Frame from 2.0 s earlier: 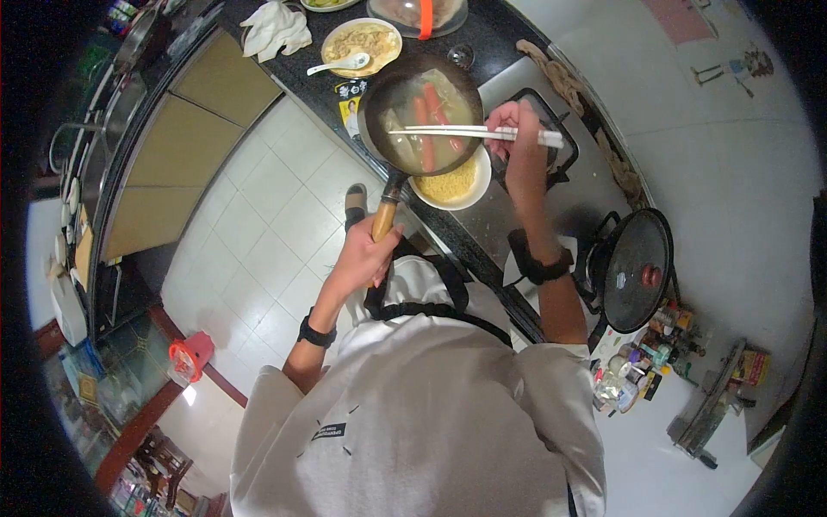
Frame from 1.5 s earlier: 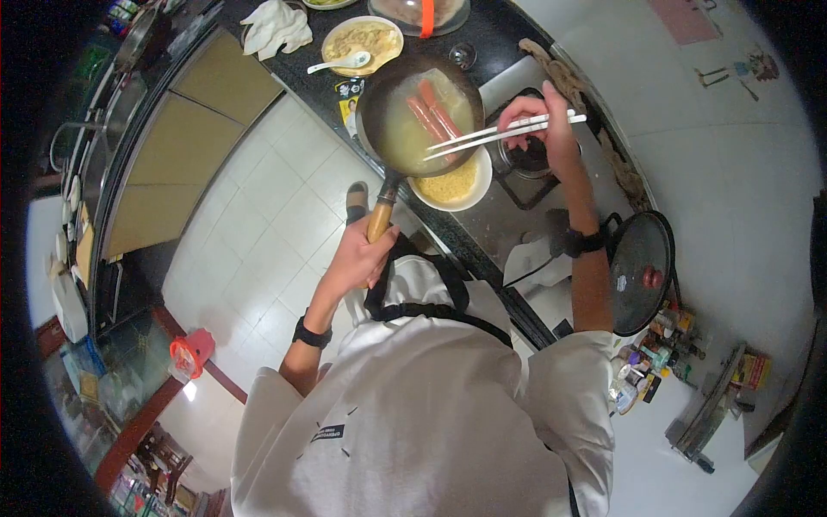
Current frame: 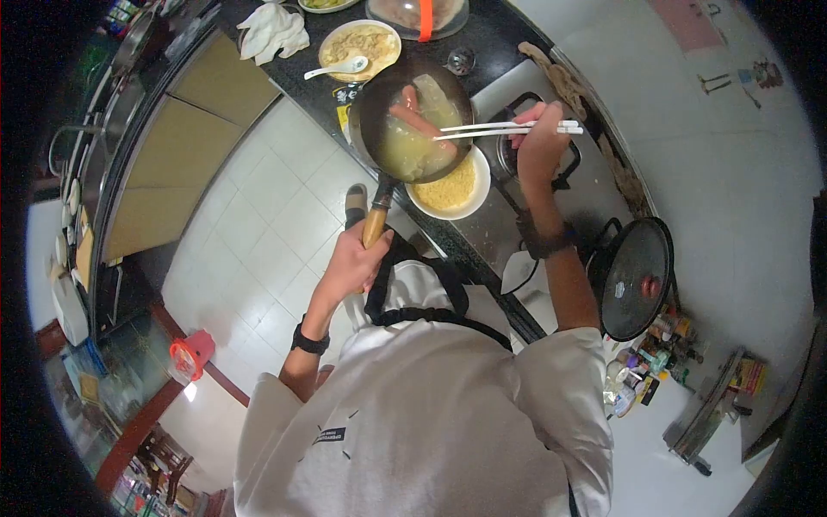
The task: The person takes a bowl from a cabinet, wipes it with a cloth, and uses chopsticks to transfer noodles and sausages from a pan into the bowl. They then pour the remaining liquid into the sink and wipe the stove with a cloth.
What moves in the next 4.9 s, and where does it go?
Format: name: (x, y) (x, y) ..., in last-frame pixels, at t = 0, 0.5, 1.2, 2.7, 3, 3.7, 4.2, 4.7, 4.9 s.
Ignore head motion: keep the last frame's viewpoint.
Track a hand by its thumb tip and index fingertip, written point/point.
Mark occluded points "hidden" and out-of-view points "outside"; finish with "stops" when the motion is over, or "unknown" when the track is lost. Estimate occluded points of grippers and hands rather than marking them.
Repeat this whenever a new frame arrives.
dark saucepan with wooden handle: (411, 121) (414, 123) (376, 120) (415, 138) (414, 140) (379, 140) (395, 145) (417, 157) (417, 159)
pair of white chopsticks: (509, 129) (508, 137) (538, 176) (489, 160) (513, 162) (508, 204) (497, 179) (514, 163) (515, 162)
pink sausage: (423, 127) (432, 127) (478, 158) (479, 194) stops
pink sausage: (411, 102) (411, 133) (384, 136) (405, 144) (448, 121) (463, 183) (478, 207) stops
left hand: (392, 235)/(382, 243) (393, 235)/(383, 243) (364, 230)/(355, 241) (390, 250)/(381, 257) (388, 249)/(378, 259) (363, 252)/(355, 262) (368, 259)/(357, 268) (376, 269)/(364, 276) (373, 269)/(363, 277)
right hand: (550, 103)/(523, 123) (568, 123)/(542, 130) (598, 177)/(568, 183) (555, 153)/(529, 164) (568, 172)/(555, 178) (573, 218)/(544, 219) (549, 178)/(517, 188) (559, 146)/(530, 164) (561, 141)/(535, 161)

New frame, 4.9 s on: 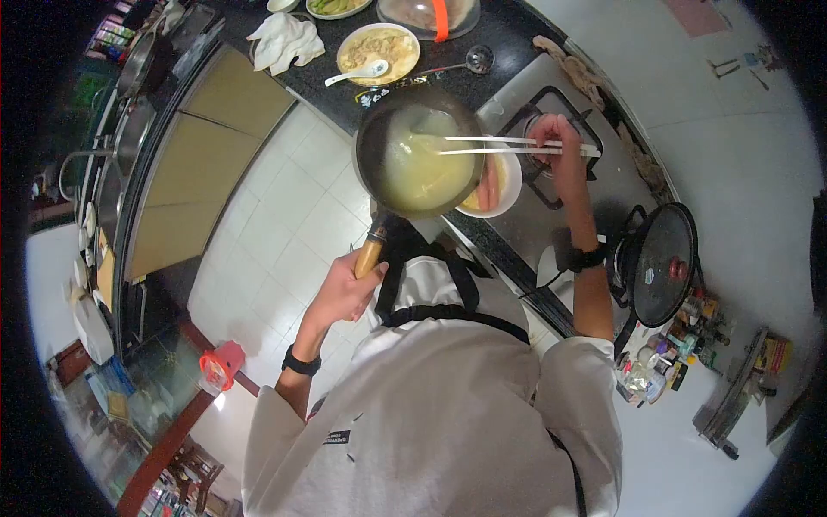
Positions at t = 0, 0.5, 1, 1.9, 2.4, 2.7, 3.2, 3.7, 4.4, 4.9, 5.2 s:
dark saucepan with wooden handle: (419, 153) (424, 154) (426, 162) (425, 149) (429, 137) (435, 132) (427, 124) (413, 113) (401, 112) (420, 123) (427, 127)
pair of white chopsticks: (519, 146) (535, 142) (519, 152) (484, 137) (488, 133) (490, 119) (494, 110) (510, 105) (549, 127) (519, 126) (511, 126)
pale cabbage piece: hidden (439, 175) (429, 184) (420, 192) (424, 183) (433, 175) (438, 163) (447, 155) (455, 164) (455, 164) hidden
long pale cabbage leaf: hidden hidden hidden hidden hidden hidden (449, 114) (432, 103) (415, 108) (439, 116) (424, 127)
left hand: (384, 268)/(374, 277) (387, 268)/(374, 279) (384, 274)/(376, 280) (389, 262)/(379, 268) (394, 252)/(387, 257) (402, 240)/(393, 247) (402, 227)/(392, 236) (393, 215)/(381, 225) (387, 216)/(378, 226) (398, 233)/(387, 242) (402, 238)/(392, 245)
right hand: (565, 118)/(541, 143) (596, 99)/(560, 134) (532, 128)/(531, 144) (491, 80)/(493, 123) (495, 76)/(494, 125) (496, 64)/(499, 108) (508, 50)/(510, 90) (537, 48)/(531, 86) (589, 83)/(576, 112) (569, 92)/(539, 121) (559, 87)/(533, 117)

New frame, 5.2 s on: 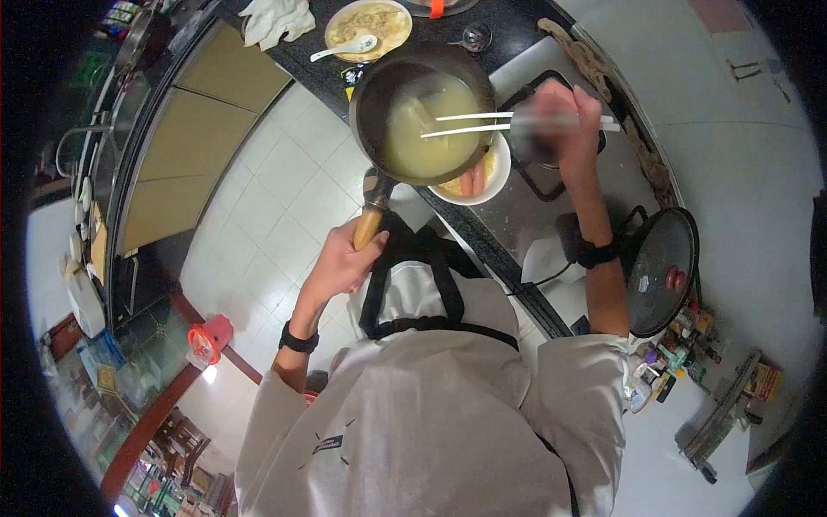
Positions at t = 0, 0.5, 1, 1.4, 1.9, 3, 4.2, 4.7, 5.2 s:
dark saucepan with wooden handle: (423, 114) (430, 117) (433, 115) (435, 115) (435, 116) (425, 113) (427, 111) (433, 99) (424, 99)
pair of white chopsticks: (519, 123) (525, 117) (544, 111) (542, 103) (548, 93) (523, 107) (523, 102) (531, 110) (561, 111)
long pale cabbage leaf: (419, 114) (438, 133) (456, 137) (470, 143) (473, 148) (454, 163) (445, 163) (472, 145) (462, 132)
left hand: (386, 238)/(374, 245) (388, 242)/(376, 249) (386, 239)/(375, 245) (389, 242)/(375, 248) (386, 244)/(372, 251) (379, 238)/(371, 246) (384, 235)/(370, 244) (390, 215)/(382, 223) (384, 218)/(376, 225)
right hand: (582, 84)/(546, 115) (563, 60)/(536, 103) (580, 52)/(553, 102) (595, 40)/(563, 87) (595, 39)/(568, 82) (563, 50)/(550, 91) (551, 49)/(538, 91) (574, 58)/(557, 95) (625, 87)/(590, 111)

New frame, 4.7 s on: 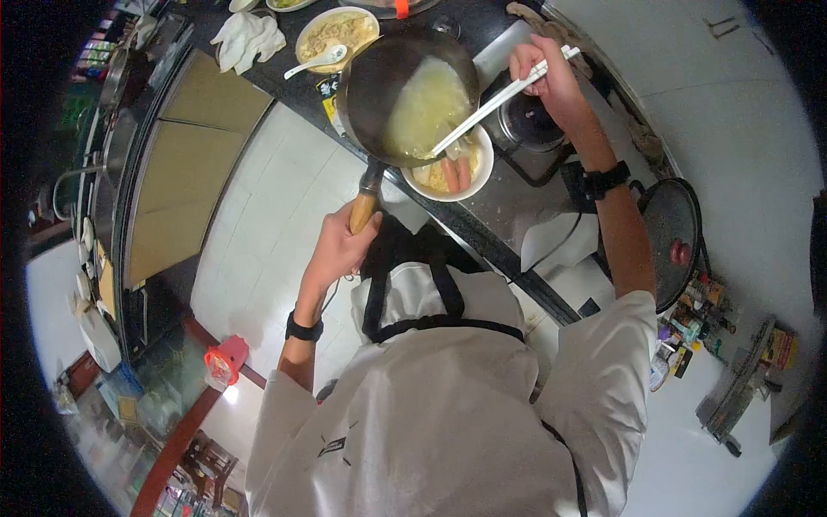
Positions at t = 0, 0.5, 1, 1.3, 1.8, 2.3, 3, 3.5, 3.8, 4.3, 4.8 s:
dark saucepan with wooden handle: (407, 100) (399, 101) (391, 98) (394, 100) (399, 95) (394, 94) (394, 95) (401, 99) (411, 103) (416, 114) (411, 114)
pair of white chopsticks: (504, 97) (533, 94) (502, 100) (513, 98) (510, 83) (493, 96) (489, 114) (488, 135) (535, 128) (517, 88) (486, 95)
long pale cabbage leaf: (451, 140) (441, 130) (414, 99) (421, 91) (421, 87) (406, 98) (402, 99) (414, 99) (422, 102) (420, 130) (408, 153)
left hand: (380, 218)/(373, 226) (374, 221)/(368, 229) (374, 218)/(363, 230) (373, 220)/(364, 231) (379, 218)/(367, 230) (375, 219)/(363, 230) (378, 216)/(369, 229) (381, 227)/(371, 238) (382, 231)/(374, 238) (378, 237)/(375, 239) (378, 237)/(372, 239)
right hand: (539, 39)/(529, 79) (594, 60)/(563, 90) (541, 58)/(514, 92) (574, 60)/(536, 92) (570, 53)/(531, 78) (541, 52)/(514, 82) (564, 105)/(522, 113) (567, 118)/(529, 130) (601, 106)/(563, 128) (523, 37)/(524, 74) (483, 39)/(494, 84)

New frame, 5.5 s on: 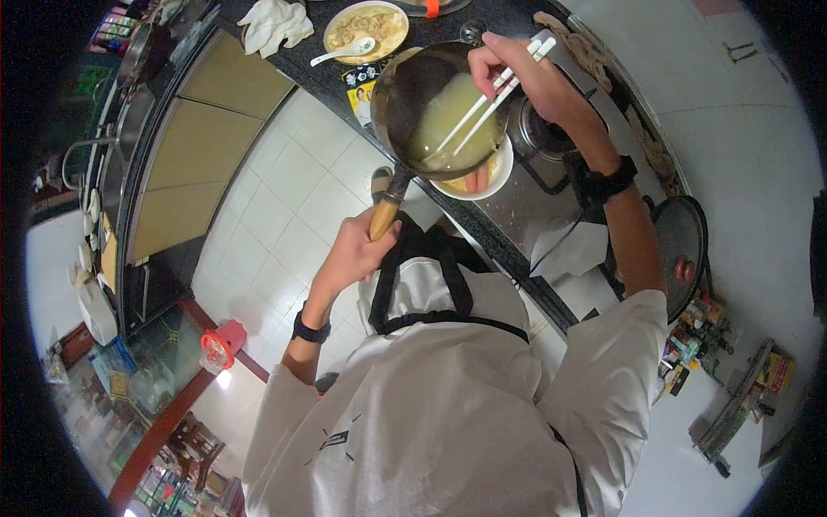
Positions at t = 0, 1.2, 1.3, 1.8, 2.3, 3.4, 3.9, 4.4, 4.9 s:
dark saucepan with wooden handle: (439, 111) (399, 100) (394, 100) (401, 109) (398, 110) (373, 117) (356, 127) (339, 131) (250, 162)
pair of white chopsticks: (496, 94) (551, 102) (560, 105) (528, 131) (492, 134) (632, 101) (592, 153) (594, 171) (528, 129)
long pale cabbage leaf: (441, 160) (491, 153) (491, 153) (491, 153) (491, 153) (491, 153) (491, 153) (491, 153) hidden
left hand: (399, 229)/(392, 230) (376, 216)/(369, 227) (373, 218)/(365, 230) (385, 231)/(374, 242) (384, 237)/(379, 244) (367, 239)/(363, 246) (355, 246)/(347, 256) (349, 251)/(344, 263) (310, 270)/(311, 282)
right hand: (491, 39)/(505, 86) (574, 41)/(568, 88) (596, 46)/(586, 91) (554, 89)/(537, 122) (554, 90)/(535, 118) (744, 133)/(726, 164) (703, 151)/(653, 169) (693, 151)/(644, 175) (613, 76)/(592, 117)

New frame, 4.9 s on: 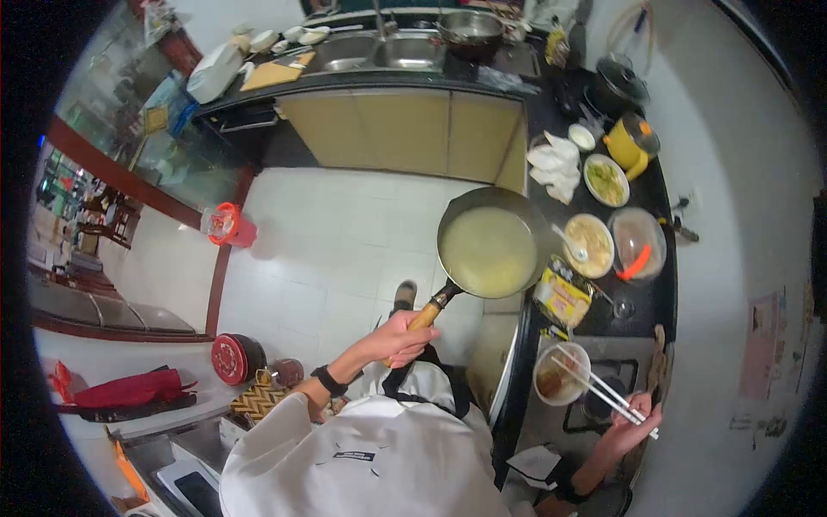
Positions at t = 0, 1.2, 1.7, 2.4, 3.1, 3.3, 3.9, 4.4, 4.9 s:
dark saucepan with wooden handle: (494, 243) (312, 105) (349, 59) (385, 40) (393, 44) (392, 42) (395, 28) (393, 23) (385, 8)
pair of white chopsticks: (605, 393) (459, 130) (492, 82) (480, 72) (471, 66) (470, 62) (467, 64) (471, 68) (475, 69)
left hand: (437, 332)/(425, 336) (307, 165)/(303, 176) (351, 97)/(346, 105) (377, 65)/(373, 69) (376, 69)/(371, 71) (372, 69)/(367, 70) (365, 57)/(361, 54) (364, 52)/(359, 49) (369, 38)/(363, 43)
right hand: (661, 402)/(635, 412) (510, 123)/(507, 134) (514, 73)/(504, 83) (503, 66)/(493, 73) (492, 60)/(483, 67) (490, 57)/(481, 64) (488, 59)/(480, 66) (493, 63)/(484, 70) (497, 66)/(487, 72)

